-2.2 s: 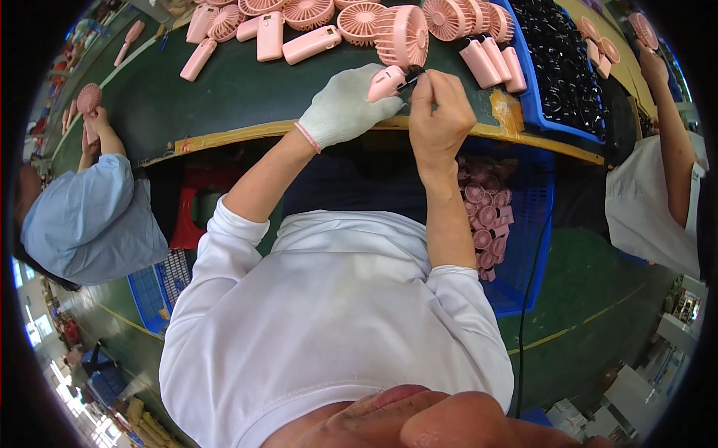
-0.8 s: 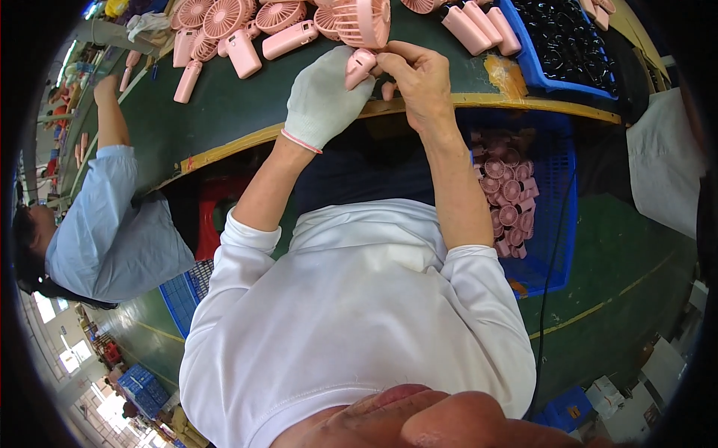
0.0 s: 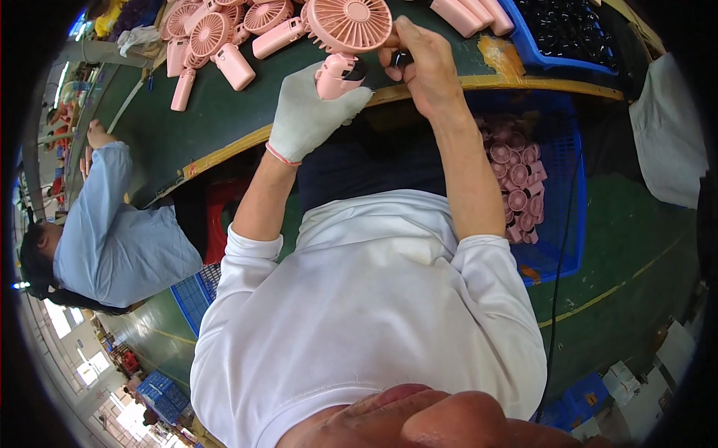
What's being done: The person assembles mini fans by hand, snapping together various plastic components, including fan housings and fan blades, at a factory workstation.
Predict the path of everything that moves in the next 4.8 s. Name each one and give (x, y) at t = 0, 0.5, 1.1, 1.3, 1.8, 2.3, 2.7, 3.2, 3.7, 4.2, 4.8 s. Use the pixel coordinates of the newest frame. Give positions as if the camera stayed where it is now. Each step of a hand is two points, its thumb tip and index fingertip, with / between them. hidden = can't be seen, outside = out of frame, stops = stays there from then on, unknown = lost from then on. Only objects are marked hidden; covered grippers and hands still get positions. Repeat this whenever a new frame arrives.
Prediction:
pink mini fan: (346, 45) (338, 62) (340, 57) (322, 50) (345, 133) (375, 173) (384, 153) (353, 114) (375, 111) (361, 94) (382, 82)
black plastic cap: (399, 59) (395, 68) (390, 76) (401, 91) (479, 216) hidden hidden hidden hidden hidden hidden
left hand: (366, 93)/(356, 81) (313, 56)/(354, 78) (362, 89)/(356, 81) (315, 86)/(317, 70) (326, 155)/(345, 147) (351, 183)/(368, 186) (394, 214)/(401, 186) (365, 163)/(363, 160) (370, 121)/(383, 144) (316, 108)/(358, 106) (373, 94)/(384, 98)
right hand: (390, 31)/(377, 42) (380, 33)/(384, 48) (379, 79)/(371, 70) (389, 85)/(380, 76) (487, 201)/(482, 200) (512, 96)/(505, 97) (559, 71)/(561, 73) (552, 17)/(551, 11) outside (361, 148)/(370, 144) (399, 118)/(402, 111)

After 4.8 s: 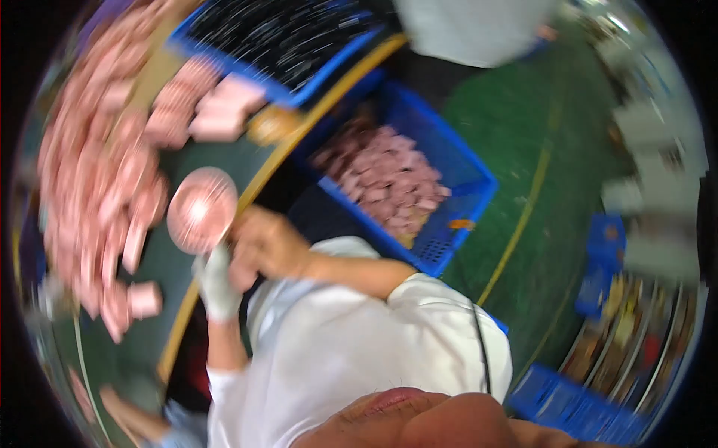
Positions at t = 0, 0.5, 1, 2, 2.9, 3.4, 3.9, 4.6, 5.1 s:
pink mini fan: (213, 227) (241, 207) (261, 201) (294, 175) (393, 202) hidden hidden hidden hidden
pink mini fan: hidden hidden hidden hidden (129, 179) (190, 215) (211, 220) (156, 213) (168, 190)
black plastic cap: hidden (241, 220) (258, 220) (295, 187) hidden hidden hidden hidden hidden
black plastic cap: hidden hidden hidden hidden hidden hidden hidden outside (235, 100)
left hand: (215, 242)/(225, 236) (215, 217)/(257, 225) (232, 230)/(273, 240) (268, 213)/(295, 216) (119, 202)/(111, 182) (207, 249)/(173, 223) (220, 235)/(193, 234) (175, 227)/(178, 218) (195, 197)/(202, 192)
right hand: (239, 252)/(238, 242) (237, 206)/(232, 221) (279, 230)/(224, 205) (278, 221)/(264, 215) (371, 204)/(374, 204) (284, 31)/(293, 25) (291, 8)/outside (288, 4)/outside (234, 89)/(231, 87)

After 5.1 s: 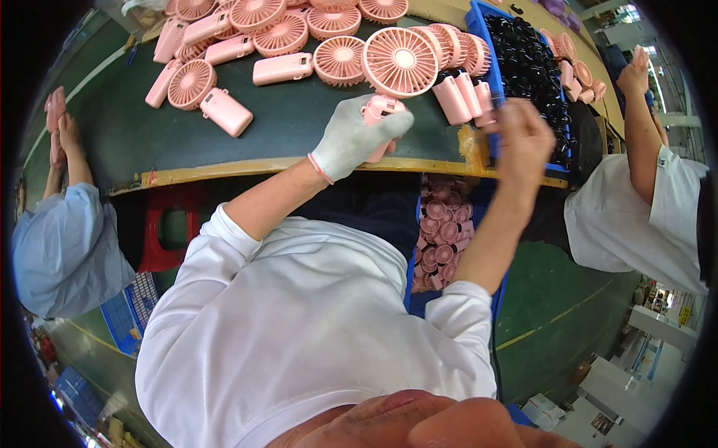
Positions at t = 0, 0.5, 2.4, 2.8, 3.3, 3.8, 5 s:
pink mini fan: (393, 85) (414, 105) (422, 265) hidden hidden hidden hidden
pink mini fan: (314, 65) (314, 65) (316, 57) (371, 112) (374, 124) (401, 128) (358, 97)
pair of pink mini fans: (448, 76) (448, 76) (434, 265) hidden hidden hidden hidden
black plastic cap: (496, 115) (394, 128) hidden hidden hidden hidden hidden
left hand: (408, 120)/(406, 121) (418, 139)/(397, 138) (315, 69)/(283, 69) (355, 133)/(345, 109) (365, 146)/(349, 121) (387, 146)/(367, 127) (362, 111)/(355, 141)
right hand: (506, 112)/(504, 106) (429, 126)/(405, 132) (411, 267)/(416, 271) (407, 253)/(406, 257) (512, 115)/(513, 112) (515, 80)/(522, 74) (370, 134)/(378, 124)

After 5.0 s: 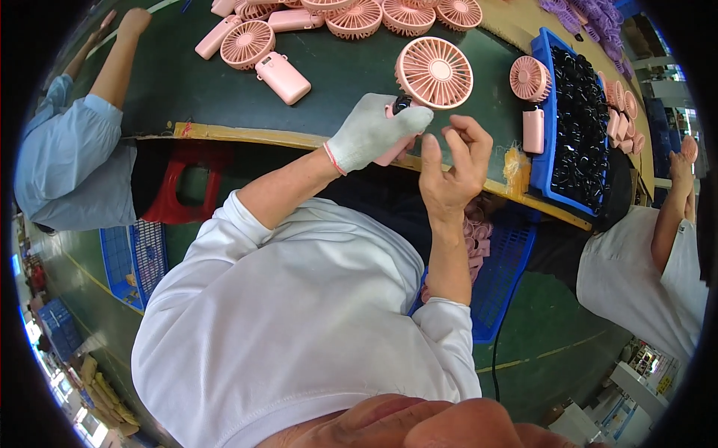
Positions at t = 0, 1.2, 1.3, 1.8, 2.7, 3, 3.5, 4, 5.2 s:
pink mini fan: (421, 95) (502, 78) (500, 78) (470, 173) (443, 263) hidden hidden hidden hidden
pink mini fan: (264, 59) (273, 57) (269, 56) (244, 54) (415, 111) (420, 121) (417, 130) (415, 127) (437, 113)
pink mini fan: (532, 102) (527, 81) (525, 81) (499, 153) (451, 267) hidden hidden hidden hidden
black plastic cap: hidden hidden hidden hidden hidden hidden hidden (582, 141) (409, 139)
left hand: (423, 111)/(407, 138) (311, 84)/(302, 63) (300, 79)/(293, 58) (252, 83)/(235, 71) (399, 129)/(401, 102) (413, 140)/(401, 111) (407, 146)/(400, 115) (403, 140)/(398, 115) (427, 163)/(419, 147)
right hand: (426, 135)/(436, 127) (498, 88)/(513, 88) (494, 84)/(510, 85) (465, 188)/(489, 190) (434, 254)/(432, 259) (566, 190)/(565, 194) (587, 134)/(589, 135) (582, 130)/(592, 132) (424, 154)/(422, 143)

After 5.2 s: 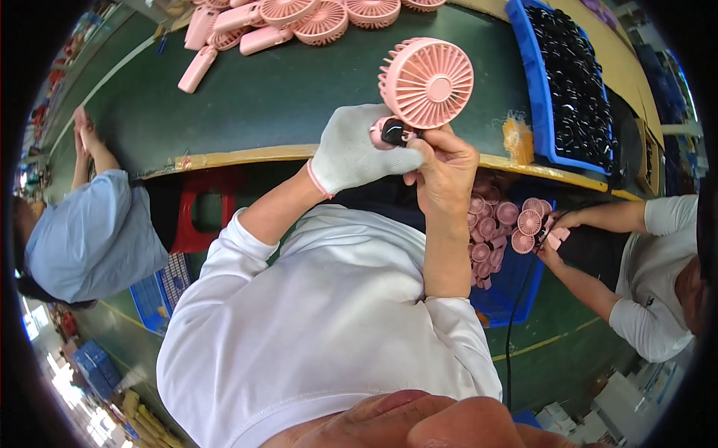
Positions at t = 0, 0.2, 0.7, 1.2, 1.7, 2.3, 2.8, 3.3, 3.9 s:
pink mini fan: (416, 99) (405, 91) (418, 112) (485, 162) (530, 206) (462, 246) hidden hidden hidden
pink mini fan: hidden hidden (162, 107) (162, 107) (162, 107) (309, 72) (412, 108) (404, 114) (397, 115)
black plastic cap: (394, 131) (384, 118) (411, 128) hidden hidden hidden hidden hidden hidden
left hand: (417, 152)/(408, 136) (405, 126)/(397, 125) (400, 113)/(407, 126) (444, 163)/(441, 154) (410, 185)/(420, 165) (295, 79)/(284, 71) (381, 127)/(371, 104) (391, 138)/(370, 115) (392, 136)/(367, 115)
right hand: (410, 144)/(407, 133) (428, 124)/(403, 133) (429, 109)/(395, 113) (467, 165)/(464, 140) (515, 197)/(525, 176) (449, 233)/(452, 241) (563, 153)/(567, 149) (573, 120)/(581, 112) (583, 112)/(594, 104)

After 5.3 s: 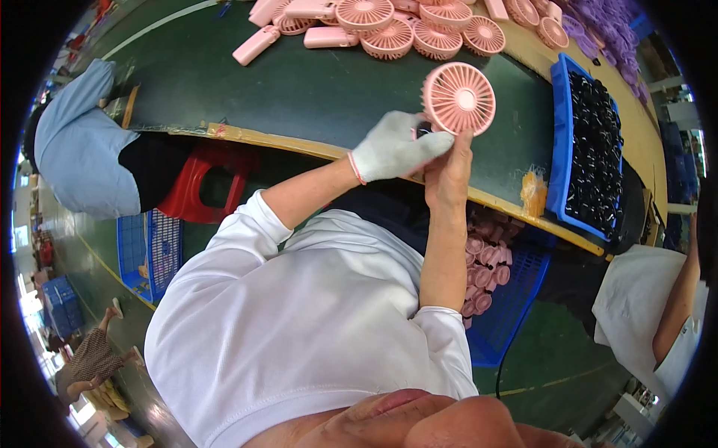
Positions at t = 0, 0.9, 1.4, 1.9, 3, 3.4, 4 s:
pink mini fan: (448, 116) (545, 147) stops
pink mini fan: (346, 11) (353, 5) (421, 100) (439, 133) (450, 108) (460, 121) (451, 130)
black plastic cap: (424, 130) (512, 144) (542, 152) stops
left hand: (443, 136)/(434, 148) (357, 41)/(337, 44) (415, 123)/(399, 95) (427, 149)/(410, 121) (455, 169)/(418, 154) (451, 164)/(418, 152) (421, 131)/(431, 130)
right hand: (468, 132)/(432, 119) (555, 149)/(558, 157) (581, 167)/(583, 157) (587, 151)/(593, 147) (452, 160)/(455, 158) (477, 153)/(464, 151) (428, 133)/(460, 109)

